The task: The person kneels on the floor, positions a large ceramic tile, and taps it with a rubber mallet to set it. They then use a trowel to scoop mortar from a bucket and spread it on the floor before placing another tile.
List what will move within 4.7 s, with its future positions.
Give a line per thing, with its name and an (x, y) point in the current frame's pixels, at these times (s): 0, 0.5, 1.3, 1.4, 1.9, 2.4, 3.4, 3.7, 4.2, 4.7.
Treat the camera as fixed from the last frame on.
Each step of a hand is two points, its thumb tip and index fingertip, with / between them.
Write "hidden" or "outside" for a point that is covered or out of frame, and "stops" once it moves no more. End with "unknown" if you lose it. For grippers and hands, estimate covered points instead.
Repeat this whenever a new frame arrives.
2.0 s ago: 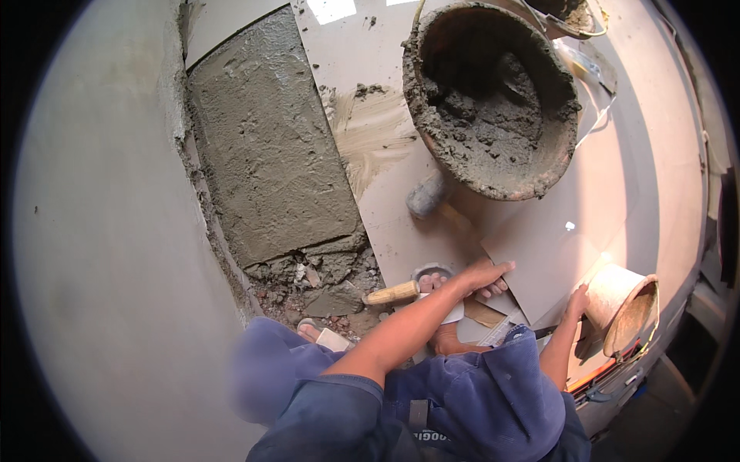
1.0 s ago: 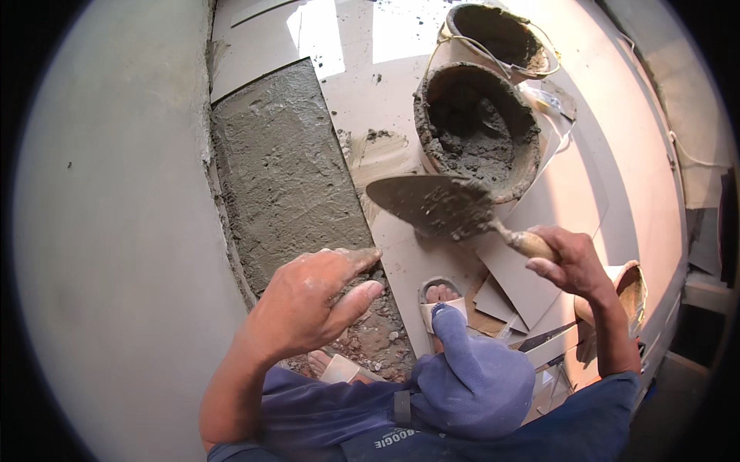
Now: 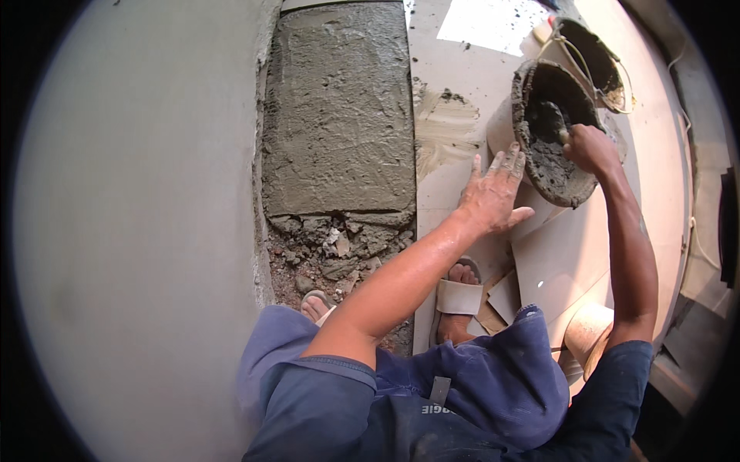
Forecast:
pointed trowel with wooden handle: (555, 125) (561, 155) (339, 143) (336, 134) (313, 96) (319, 43) (305, 207) (327, 87) (606, 132) (560, 139)
left hand: (531, 213)/(515, 152) (527, 224)/(520, 184) (421, 400)/(430, 356) (407, 414)/(421, 376) (342, 379)/(355, 332) (300, 354)/(321, 313) (384, 422)/(398, 385) (389, 426)/(408, 391) (366, 407)/(388, 370) (392, 416)/(412, 378)
right hand: (576, 148)/(581, 144) (599, 191)/(591, 194) (389, 170)/(396, 154) (382, 160)/(393, 146) (349, 109)/(362, 102) (339, 45)/(360, 43) (329, 208)/(350, 198) (344, 104)/(365, 98) (622, 183)/(632, 186) (568, 149)/(579, 170)

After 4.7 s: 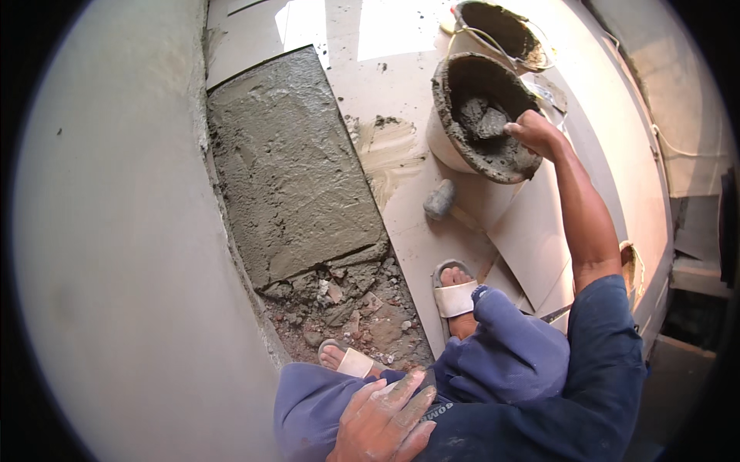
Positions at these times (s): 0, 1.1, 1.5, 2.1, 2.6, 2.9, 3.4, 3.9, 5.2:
pointed trowel with wooden handle: (494, 122) (283, 137) (272, 132) (248, 91) (232, 94) (256, 83) (240, 111) (238, 106) (299, 90)
left hand: (429, 424)/(431, 387) (354, 406)/(339, 367) (322, 401)/(317, 362) (138, 251)/(134, 250) (141, 253)/(137, 253) (143, 250)/(140, 251) (145, 252)/(142, 253) (157, 259)/(155, 258) (286, 372)/(299, 348)
right hand: (506, 127)/(523, 141) (315, 130)/(332, 125) (295, 122)/(308, 110) (253, 93)/(272, 103) (235, 92)/(251, 96) (269, 80)/(279, 83) (250, 102)/(267, 99) (253, 108)/(266, 111) (310, 83)/(323, 89)

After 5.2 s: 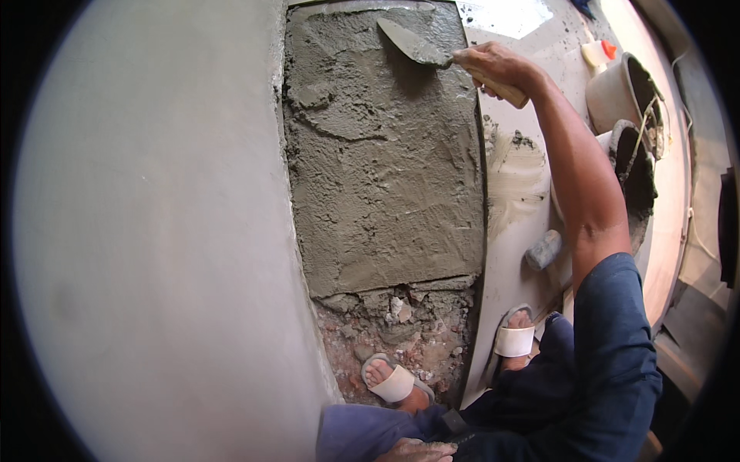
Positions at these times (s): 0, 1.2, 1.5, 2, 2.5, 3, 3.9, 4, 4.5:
pointed trowel with wooden handle: (434, 54) (492, 278) (651, 232) (610, 199) (645, 207) (618, 201) (527, 208) (524, 193) (465, 248)
left hand: outside/(422, 430) outside outside outside/(509, 453) outside/(511, 459) outside outside stops
right hand: (457, 54)/(461, 66) (528, 305)/(541, 287) (658, 271)/(658, 265) (622, 216)/(625, 218) (663, 219)/(663, 216) (630, 212)/(631, 232) (560, 229)/(565, 219) (552, 221)/(560, 211) (495, 259)/(505, 253)

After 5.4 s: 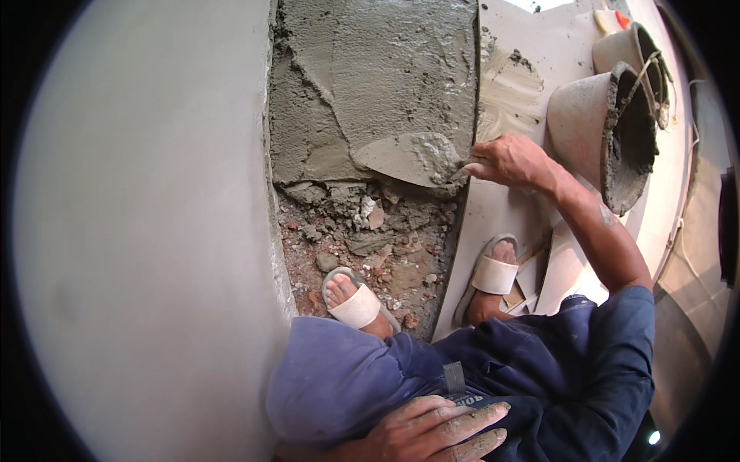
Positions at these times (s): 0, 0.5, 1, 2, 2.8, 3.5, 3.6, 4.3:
pointed trowel with wooden handle: (434, 162) (462, 38) (461, 65) (474, 46) (417, 81) (372, 184) (376, 187) (471, 20)
left hand: (483, 460)/(499, 435) (485, 460)/(498, 434) outside/(489, 435) outside/(503, 461) outside outside outside outside/(502, 454)
right hand: (469, 165)/(482, 155) (484, 62)/(501, 64) (476, 95)/(487, 104) (485, 67)/(483, 80) (434, 104)/(441, 106) (402, 205)/(412, 196) (404, 209)/(415, 200) (486, 36)/(480, 49)

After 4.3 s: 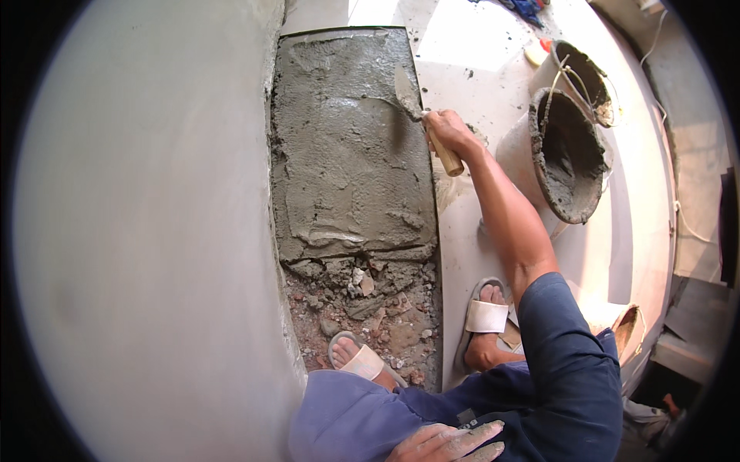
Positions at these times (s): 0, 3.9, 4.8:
pointed trowel with wooden handle: (413, 106) (433, 92) (446, 266)
right hand: (426, 116)/(426, 128) (465, 87)/(469, 88) (502, 267)/(505, 260)

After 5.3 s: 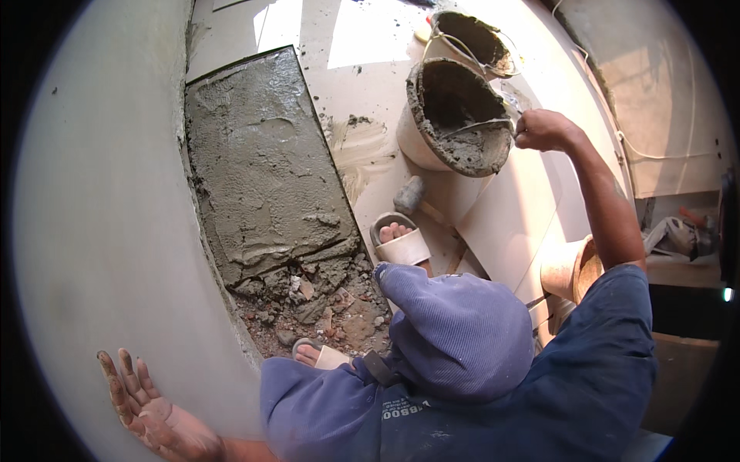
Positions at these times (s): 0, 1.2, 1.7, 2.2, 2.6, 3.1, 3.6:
pointed trowel with wooden handle: (488, 124) hidden (472, 138) stops
left hand: (140, 419)/(106, 363) (361, 108)/(344, 90) (365, 118)/(341, 99) (358, 83)/(330, 65) (362, 82)/(333, 64) (361, 64)/(335, 55) (265, 169)/(239, 157)
right hand: (524, 142)/(531, 142) (311, 60)/(333, 53) (354, 33)/(371, 26) (384, 8)/(393, 3) (388, 12)/(393, 10) outside outside

